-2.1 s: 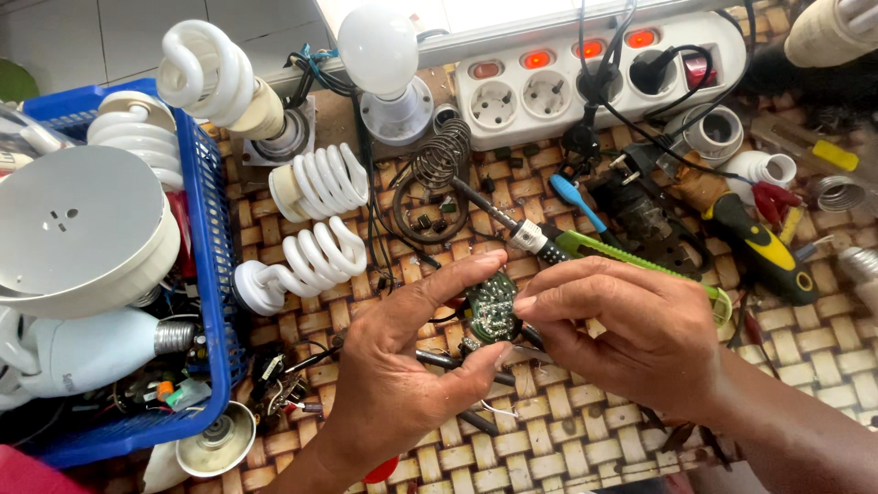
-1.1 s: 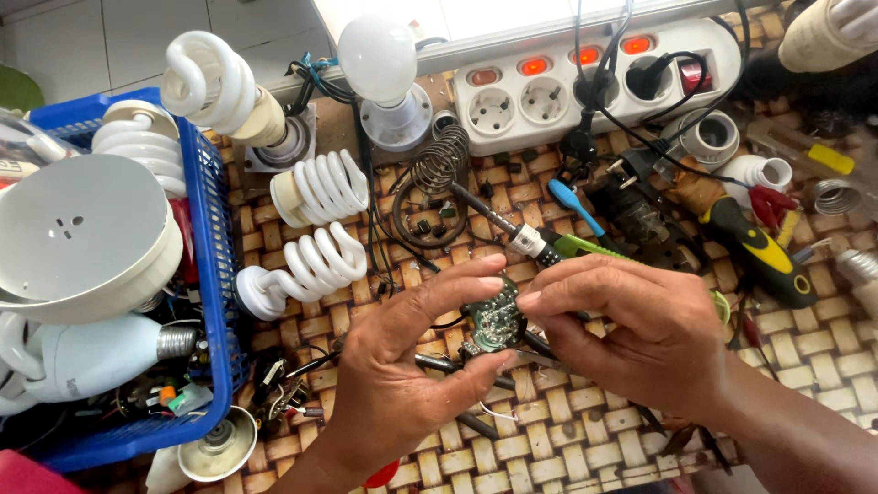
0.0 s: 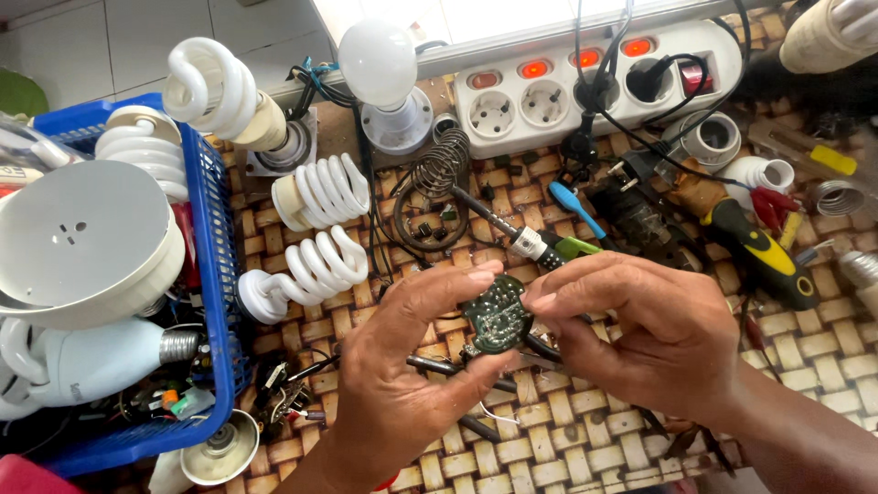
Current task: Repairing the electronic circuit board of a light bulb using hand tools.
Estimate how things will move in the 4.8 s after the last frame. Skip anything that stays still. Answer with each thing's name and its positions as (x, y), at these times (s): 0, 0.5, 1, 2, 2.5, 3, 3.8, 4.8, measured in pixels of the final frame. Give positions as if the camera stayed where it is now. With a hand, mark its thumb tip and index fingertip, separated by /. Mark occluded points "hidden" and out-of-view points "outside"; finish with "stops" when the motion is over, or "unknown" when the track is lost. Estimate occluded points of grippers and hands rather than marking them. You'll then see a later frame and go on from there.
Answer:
round circuit board with blue capacitor: (498, 314) (499, 316) (497, 315) (493, 313) (493, 317) (485, 311) (438, 338) (453, 336)
short thin wire piece: (509, 306) (510, 307) hidden hidden hidden (502, 290) (499, 286) (489, 290)
left hand: (512, 354)/(484, 283) (511, 335)/(490, 291) (509, 338)/(488, 287) (507, 340)/(489, 276) (510, 343)/(491, 284) (497, 343)/(485, 275) (459, 346)/(449, 322) (444, 291)/(449, 285)
right hand: (546, 317)/(546, 317) (538, 318)/(536, 314) (536, 317)/(533, 314) (528, 323)/(525, 316) (520, 327)/(521, 317) (518, 314)/(513, 308) (529, 288)/(517, 284) (506, 314)/(513, 299)

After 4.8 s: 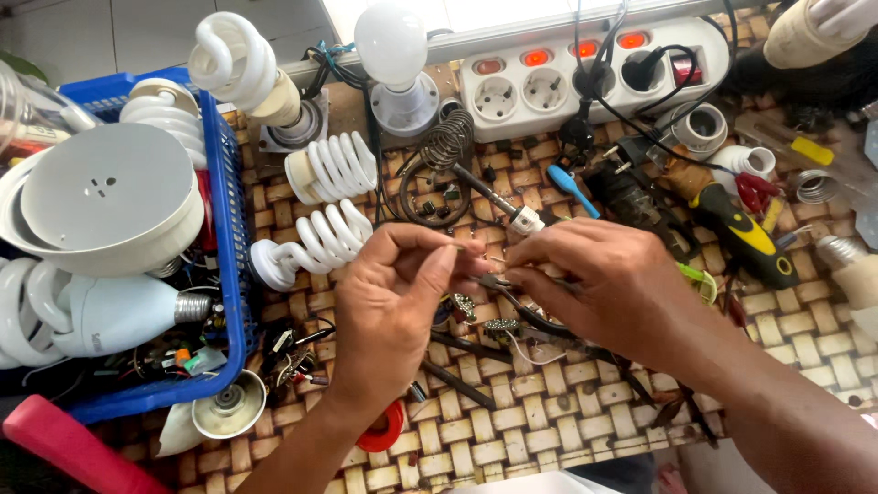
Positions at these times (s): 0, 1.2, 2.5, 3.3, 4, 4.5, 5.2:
black-handled needle-nose pliers: (525, 306) (533, 239) (542, 231) (537, 272) (536, 260) (538, 260) (521, 254)
short thin wire piece: (491, 257) (454, 234) (461, 250) (467, 276) (472, 266) (473, 267) (448, 240)
left hand: (450, 254)/(454, 250) (450, 249)/(452, 237) (454, 256)/(455, 248) (458, 285)/(465, 287) (471, 281)/(479, 286) (471, 280)/(482, 285) (449, 254)/(451, 244)
right hand: (507, 281)/(514, 268) (533, 256)/(541, 243) (532, 249)/(543, 255) (530, 279)/(541, 286) (527, 270)/(531, 270) (529, 272)/(541, 268) (512, 266)/(535, 279)

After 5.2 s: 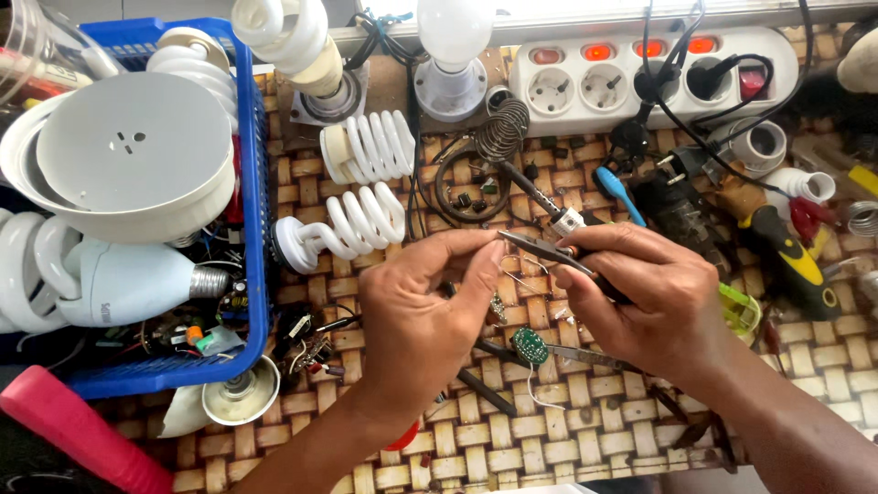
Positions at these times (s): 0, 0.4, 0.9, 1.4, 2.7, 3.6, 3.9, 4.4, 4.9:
black-handled needle-nose pliers: (562, 257) (569, 253) (561, 254) (578, 247) (559, 319) stops
green utility knife: (737, 309) (737, 309) (737, 309) (737, 309) (737, 309) (689, 245) (581, 248) (588, 278) hidden
short thin wire piece: (501, 236) (506, 234) (498, 237) (510, 236) (557, 259) (531, 256) (516, 236) (520, 241) (531, 266)
left hand: (501, 252)/(502, 241) (496, 243)/(511, 242) (494, 246)/(505, 242) (499, 249)/(504, 234) (551, 268)/(551, 255) (519, 262)/(523, 248) (512, 248)/(514, 232) (515, 252)/(517, 233) (528, 276)/(531, 255)
right hand: (561, 270)/(580, 286) (576, 265)/(578, 276) (559, 268)/(574, 274) (573, 266)/(586, 253) (740, 204)/(740, 195) (657, 250)/(657, 228) (596, 261)/(547, 202) (583, 262)/(551, 229) (561, 271)/(542, 260)

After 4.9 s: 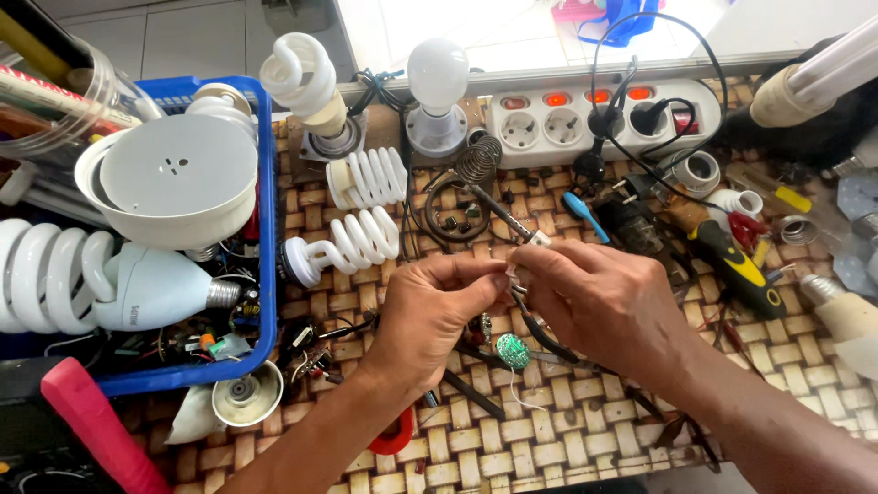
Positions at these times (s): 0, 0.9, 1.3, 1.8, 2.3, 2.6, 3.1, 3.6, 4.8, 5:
right hand: (532, 270)/(516, 261) (531, 280)/(522, 270) (538, 267)/(529, 255) (530, 273)/(523, 264) (534, 260)/(527, 254) (529, 276)/(526, 265) (531, 274)/(527, 263) (526, 271)/(522, 260) (539, 246)/(530, 237) (524, 269)/(520, 260)

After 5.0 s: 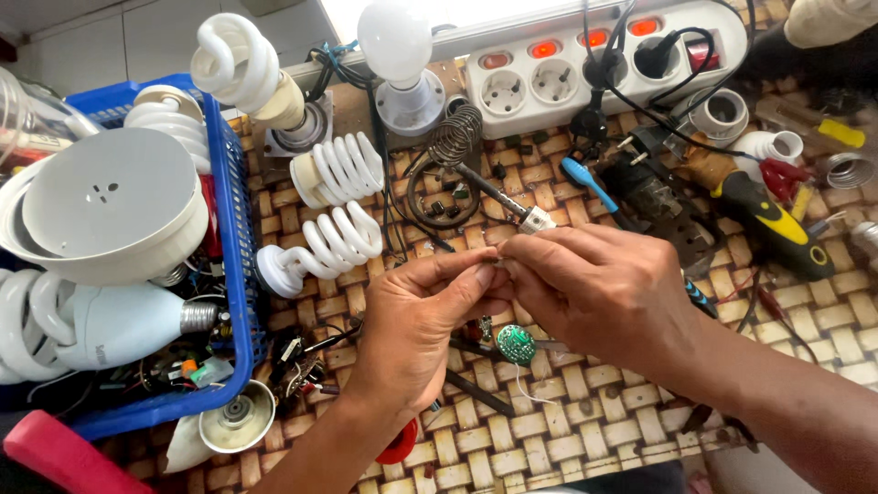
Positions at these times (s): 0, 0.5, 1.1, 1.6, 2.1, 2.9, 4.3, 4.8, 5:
round circuit board with blue capacitor: (480, 329) (480, 329) (480, 329) (480, 329) (480, 329) (480, 329) (501, 284) (503, 261) (496, 259)
green utility knife: (550, 239) (587, 252) (577, 251) (543, 232) (630, 149) (588, 224) stops
short thin wire piece: (498, 261) (490, 258) (494, 259) (492, 254) (483, 252) (494, 265) (517, 248) (517, 234) (518, 239)
left hand: (489, 272)/(496, 251) (481, 269)/(493, 254) (484, 270)/(493, 252) (482, 264)/(486, 246) (475, 257)/(473, 250) (498, 278)/(487, 274) (471, 260)/(485, 268) (494, 290)/(501, 248) (486, 272)/(496, 245)
right hand: (512, 262)/(507, 253) (505, 279)/(496, 242) (510, 255)/(503, 238) (531, 240)/(522, 218) (636, 172)/(644, 133) (529, 262)/(498, 243) (535, 260)/(533, 250) (536, 239)/(537, 230) (533, 244)/(538, 234)

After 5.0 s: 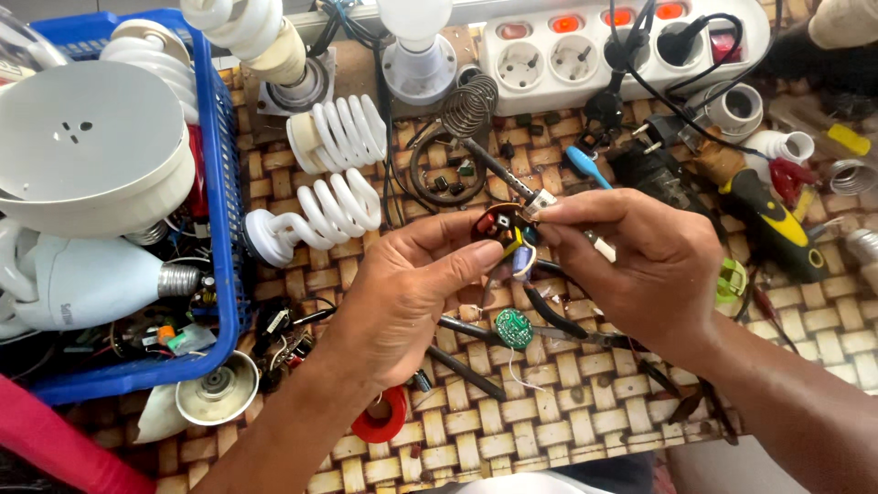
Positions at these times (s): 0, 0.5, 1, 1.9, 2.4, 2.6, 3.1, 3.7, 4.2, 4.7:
round circuit board with blue capacitor: (506, 237) (508, 239) (509, 239) (511, 239) (513, 240) (509, 235) (493, 220) (517, 240) stops
short thin wire piece: (530, 218) (533, 238) (529, 242) (533, 240) (531, 243) (547, 240) (556, 240) (540, 243) stops
left hand: (495, 250)/(505, 224) (498, 257)/(515, 225) (499, 256)/(510, 225) (502, 263)/(502, 227) (505, 261)/(514, 230) (492, 252)/(498, 218) (471, 232)/(484, 208) (499, 259)/(502, 228) stops
right hand: (545, 224)/(551, 215) (541, 261)/(551, 248) (544, 259)/(542, 249) (543, 258)/(548, 252) (541, 265)/(547, 253) (559, 256)/(576, 246) (573, 249)/(581, 249) (550, 270)/(550, 257) (550, 259)/(554, 247) (550, 266)/(551, 257)

